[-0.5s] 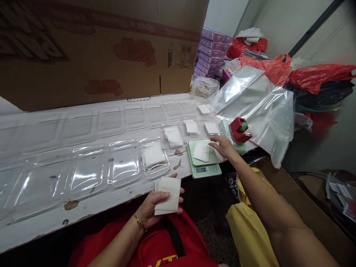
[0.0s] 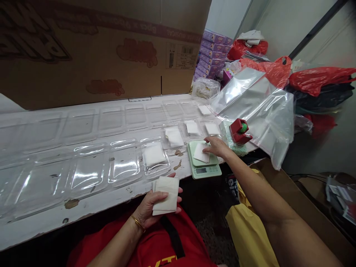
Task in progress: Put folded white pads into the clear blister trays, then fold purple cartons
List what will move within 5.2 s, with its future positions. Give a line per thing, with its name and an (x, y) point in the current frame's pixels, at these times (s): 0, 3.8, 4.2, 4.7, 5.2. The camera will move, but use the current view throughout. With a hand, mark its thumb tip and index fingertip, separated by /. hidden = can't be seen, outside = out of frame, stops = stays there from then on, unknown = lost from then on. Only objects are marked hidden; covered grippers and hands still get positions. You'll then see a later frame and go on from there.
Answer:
thick stack of white pads: (166, 195) (142, 157) (144, 173) (146, 203) (140, 209)
small bundle of folded white pads: (202, 152) (183, 105) (185, 110) stops
left hand: (168, 195)/(171, 175) (145, 155)/(146, 146) (153, 176)/(159, 162) (146, 200)/(157, 183) (139, 208)/(151, 188)
right hand: (204, 150)/(204, 141) (181, 107)/(181, 105) (156, 169)/(146, 158) (156, 183)/(147, 183) (145, 188)/(139, 191)

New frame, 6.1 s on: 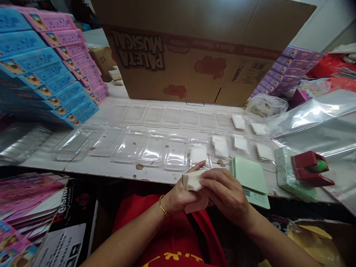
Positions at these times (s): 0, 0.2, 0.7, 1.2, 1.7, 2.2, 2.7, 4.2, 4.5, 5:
thick stack of white pads: (194, 184) (193, 183) (197, 180) (206, 182) (206, 183) (204, 182) (203, 181) (200, 189) stops
small bundle of folded white pads: hidden hidden hidden hidden hidden hidden hidden (246, 177) (251, 169) (252, 168)
left hand: (203, 198)/(204, 162) (202, 198)/(202, 161) (207, 193)/(203, 158) (216, 189)/(215, 167) (220, 195)/(216, 163) (216, 194)/(213, 163) (217, 191)/(212, 161) (205, 190)/(206, 173) (206, 190)/(208, 173) (205, 191)/(208, 175)
right hand: (207, 188)/(200, 183) (206, 186)/(201, 182) (206, 185)/(202, 184) (217, 187)/(212, 188) (217, 190)/(212, 189) (215, 188)/(210, 186) (214, 187)/(209, 186) (251, 171)/(249, 172) (255, 166)/(252, 161) (276, 171)/(273, 167)

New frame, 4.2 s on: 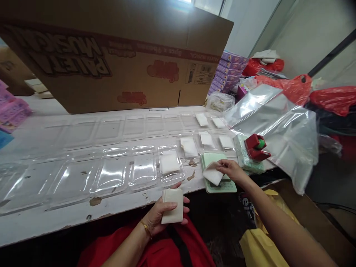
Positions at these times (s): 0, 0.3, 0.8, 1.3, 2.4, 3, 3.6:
thick stack of white pads: (172, 205) (172, 206) (174, 206) (176, 207) (175, 207) (183, 203) (176, 204)
small bundle of folded white pads: (214, 174) (217, 164) (218, 164) (218, 163) (218, 160) (221, 163) (221, 163)
left hand: (177, 205)/(178, 183) (178, 205)/(179, 183) (178, 205)/(180, 185) (179, 206)/(181, 186) (179, 206)/(182, 186) (176, 187)/(188, 184) (181, 202)/(186, 190)
right hand: (217, 167)/(216, 169) (220, 161)/(218, 156) (235, 161)/(233, 157) (225, 167)/(223, 162) (218, 169)/(215, 168) (197, 201)/(191, 199) unknown

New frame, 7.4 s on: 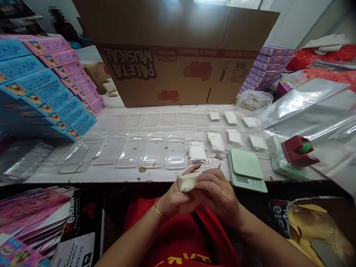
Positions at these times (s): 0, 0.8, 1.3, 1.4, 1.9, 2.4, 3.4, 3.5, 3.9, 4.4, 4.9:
thick stack of white pads: (189, 182) (205, 189) (207, 183) (205, 187) (207, 190) (206, 182) (208, 192) (208, 192) (208, 190) (213, 191) (210, 190)
right hand: (200, 190)/(194, 186) (250, 155)/(249, 154) (217, 185)/(212, 178) (214, 187)/(210, 181) (215, 189)/(211, 184) (214, 186)/(210, 183) (250, 158)/(251, 159) (251, 154)/(252, 155) (261, 150)/(259, 146) (221, 190)/(216, 183) (219, 189)/(216, 187)

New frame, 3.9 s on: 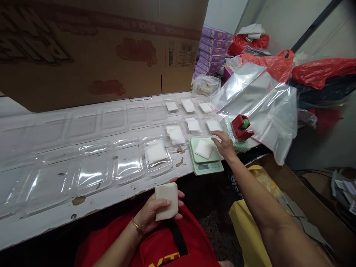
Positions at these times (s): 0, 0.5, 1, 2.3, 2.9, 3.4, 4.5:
thick stack of white pads: (166, 201) (169, 203) (166, 202) (166, 201) (165, 202) (161, 201) (116, 169)
small bundle of folded white pads: (204, 149) (204, 149) (204, 149) (204, 149) (203, 150) (203, 151) (152, 114)
left hand: (171, 202)/(173, 179) (176, 210)/(181, 200) (172, 214)/(179, 193) (170, 202)/(173, 180) (168, 204)/(171, 180) (164, 203)/(167, 178) (117, 171)/(128, 153)
right hand: (213, 138)/(211, 134) (177, 198)/(171, 191) (175, 197)/(171, 198) (218, 137)/(217, 135) (206, 147)/(206, 139) (204, 150)/(205, 144) (151, 109)/(147, 104)

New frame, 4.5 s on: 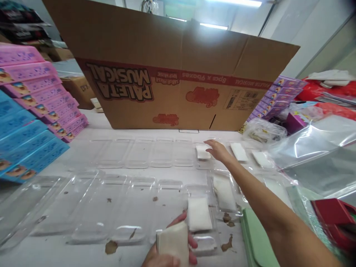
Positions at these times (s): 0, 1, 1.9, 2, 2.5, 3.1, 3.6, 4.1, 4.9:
thick stack of white pads: (173, 243) outside outside outside outside outside outside outside hidden
small bundle of folded white pads: hidden hidden (280, 245) (282, 243) (282, 243) (284, 242) (278, 240) stops
left hand: (177, 255)/(185, 214) outside outside outside outside outside outside outside unknown
right hand: (207, 149)/(204, 143) outside (296, 243)/(292, 226) (309, 254)/(302, 237) (309, 254)/(302, 243) (301, 245)/(294, 235) (287, 260)/(283, 248) (285, 262)/(279, 252) (284, 236)/(285, 233)

